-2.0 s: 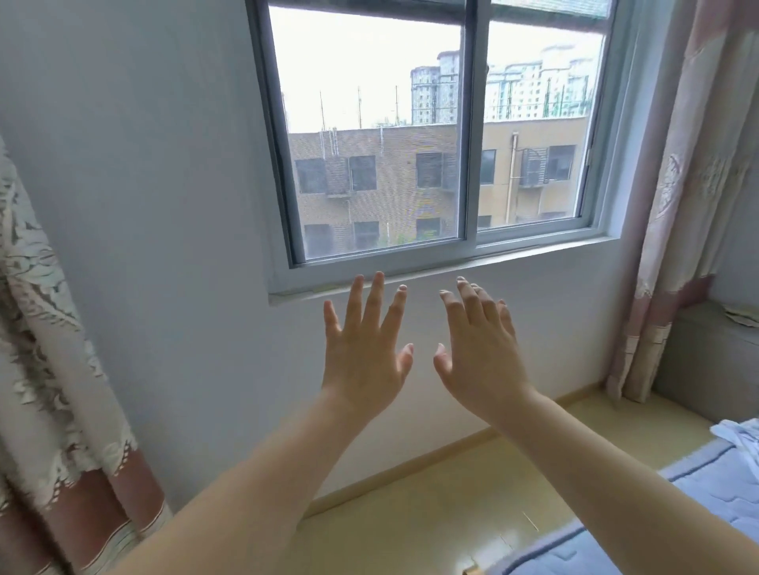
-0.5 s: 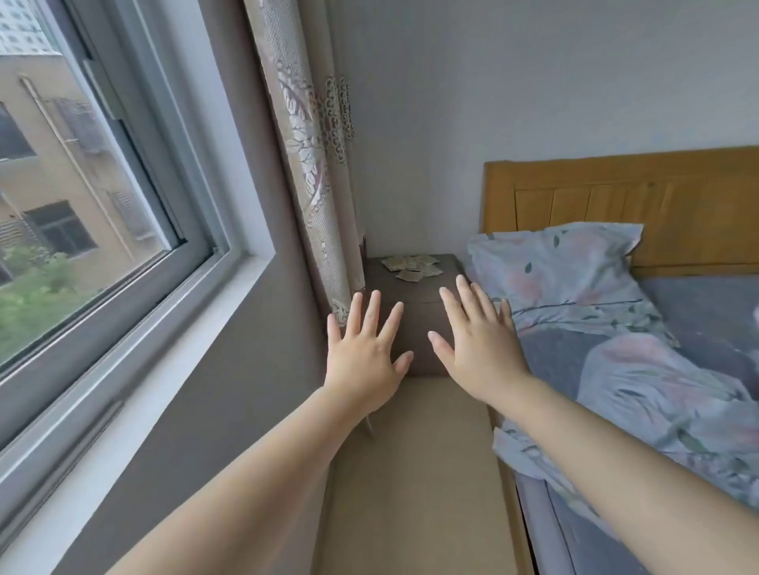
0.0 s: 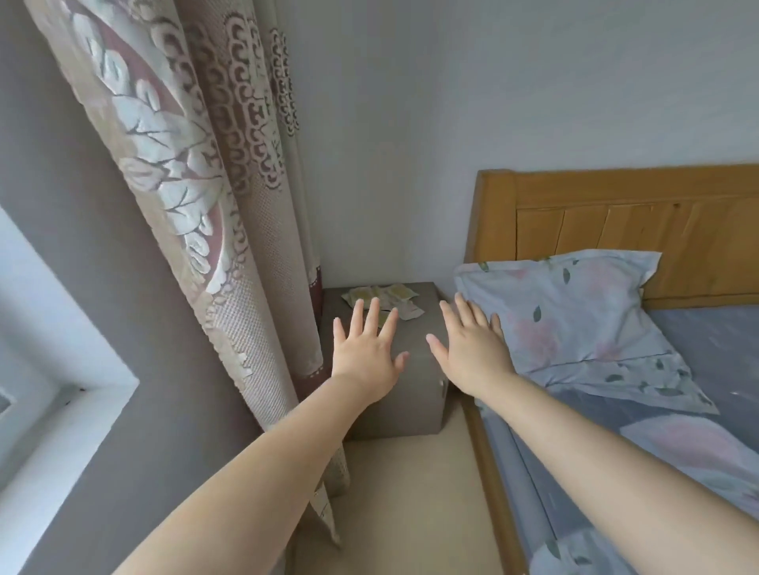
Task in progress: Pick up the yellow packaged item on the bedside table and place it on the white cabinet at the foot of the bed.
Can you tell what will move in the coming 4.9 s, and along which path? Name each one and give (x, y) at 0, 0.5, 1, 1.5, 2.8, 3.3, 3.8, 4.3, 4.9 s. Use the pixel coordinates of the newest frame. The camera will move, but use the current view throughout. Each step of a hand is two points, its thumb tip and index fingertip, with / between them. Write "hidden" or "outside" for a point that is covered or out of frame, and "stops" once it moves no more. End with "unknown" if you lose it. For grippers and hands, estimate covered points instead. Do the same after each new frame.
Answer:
bunch of yellow and white packets: (365, 295) (365, 295) (365, 295) (366, 295) (350, 310) (355, 308) (370, 285) (385, 290) (434, 401)
left hand: (406, 345)/(393, 301) (399, 271)/(392, 249) (380, 303)/(373, 290) (364, 294)/(343, 299) (351, 312)/(346, 310) (344, 311)/(344, 311) (359, 289)/(359, 288) (379, 290)/(376, 285) (428, 391)/(428, 389)
right hand: (429, 329)/(443, 294) (419, 257)/(426, 243) (402, 292)/(406, 286) (386, 302)/(389, 292) (363, 303)/(381, 293) (370, 297)/(376, 296) (380, 283)/(374, 279) (394, 295)/(395, 291) (444, 414)/(448, 412)

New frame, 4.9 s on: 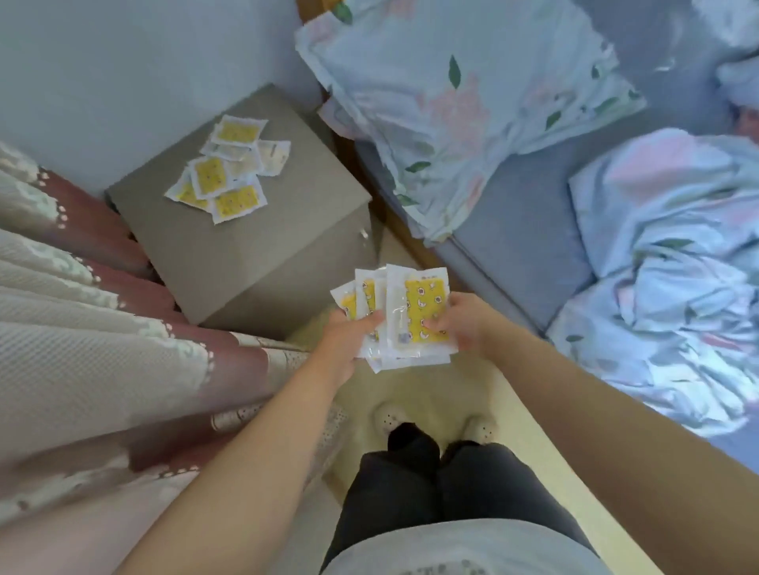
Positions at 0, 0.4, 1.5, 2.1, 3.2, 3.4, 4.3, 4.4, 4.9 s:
bunch of yellow and white packets: (397, 317) (632, 511) outside hidden hidden hidden outside outside outside
left hand: (385, 313)/(379, 304) (604, 485)/(603, 473) outside outside outside outside outside outside outside
right hand: (421, 330)/(420, 317) (609, 505)/(610, 478) outside outside outside outside outside outside outside

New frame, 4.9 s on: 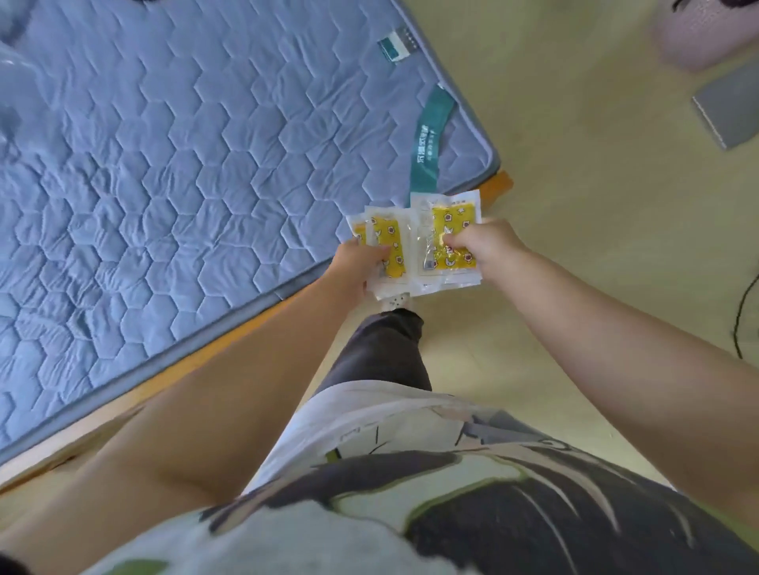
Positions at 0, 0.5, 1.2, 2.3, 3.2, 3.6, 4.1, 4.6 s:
bunch of yellow and white packets: (419, 244) (443, 67) outside outside outside outside outside outside
left hand: (388, 252)/(384, 247) (421, 82)/(412, 90) outside outside outside outside outside outside
right hand: (437, 232)/(457, 225) (462, 33)/(469, 29) outside outside outside outside outside outside

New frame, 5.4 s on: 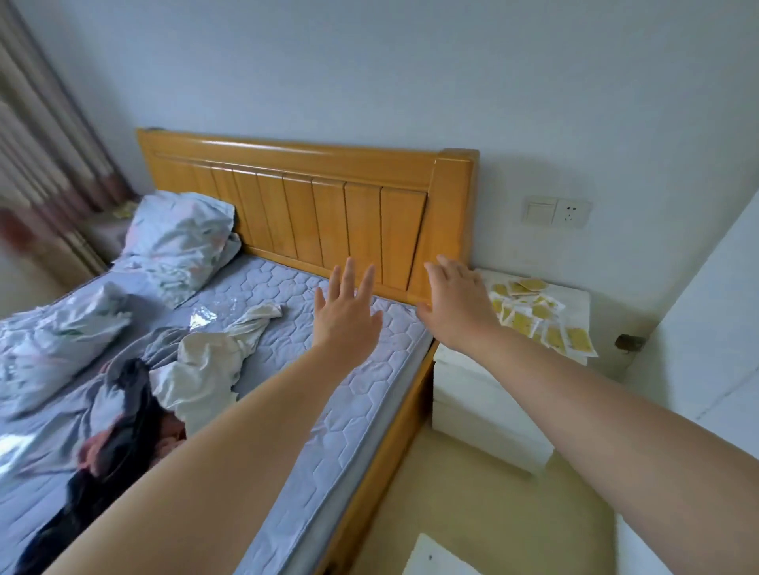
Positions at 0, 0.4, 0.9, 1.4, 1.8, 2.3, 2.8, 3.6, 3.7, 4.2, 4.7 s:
left hand: (379, 305)/(368, 259) outside unknown
right hand: (416, 295)/(428, 258) (22, 503)/(57, 405) unknown

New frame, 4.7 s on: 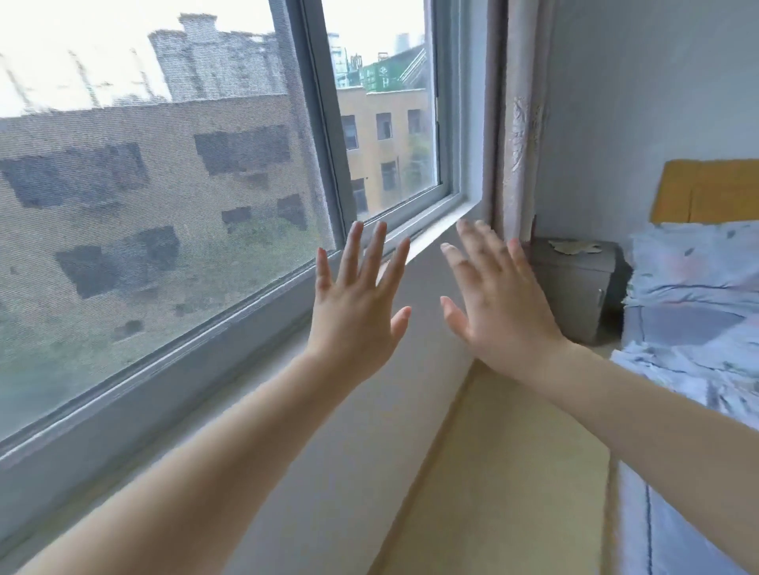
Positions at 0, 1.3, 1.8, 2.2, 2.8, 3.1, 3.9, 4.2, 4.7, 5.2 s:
bunch of yellow and white packets: (572, 247) (572, 247) (572, 247) (572, 247) (570, 246) (571, 246) (568, 243) (570, 233) (578, 221) (580, 246)
left hand: (411, 299)/(401, 226) (560, 185)/(563, 165) (583, 192)/(584, 179) (576, 216)/(574, 208) (560, 243)/(542, 243) (561, 246)/(543, 243) (562, 242)/(557, 245) (556, 234)/(556, 234) (572, 222)/(572, 218) (577, 245)/(579, 246)
right hand: (446, 295)/(454, 250) (574, 180)/(583, 168) (597, 193)/(603, 186) (589, 216)/(593, 212) (579, 244)/(591, 243) (584, 242)/(590, 244) (574, 244)/(579, 245) (578, 228)/(578, 229) (582, 221)/(584, 224) (584, 245)/(584, 247)

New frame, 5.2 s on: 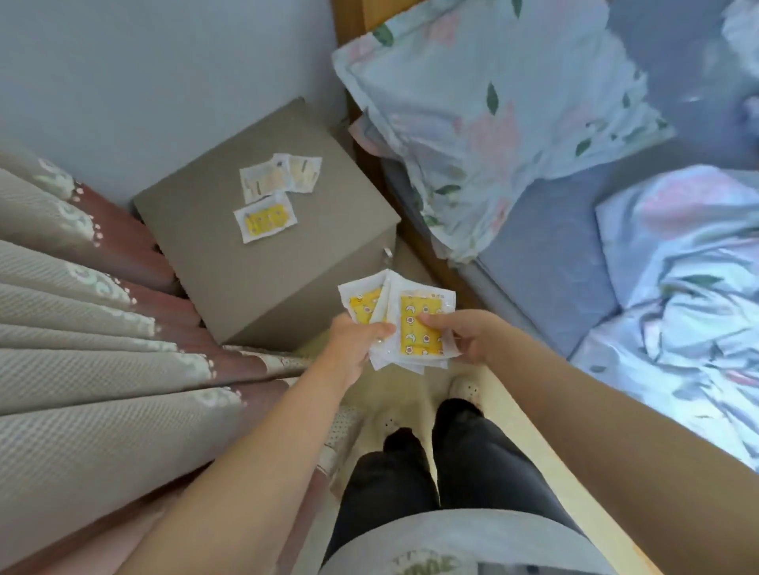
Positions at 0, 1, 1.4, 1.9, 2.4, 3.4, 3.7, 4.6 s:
bunch of yellow and white packets: (400, 320) outside outside outside outside outside outside outside
left hand: (396, 330)/(387, 311) outside outside outside outside outside outside outside
right hand: (417, 326)/(419, 326) outside outside outside outside outside outside outside

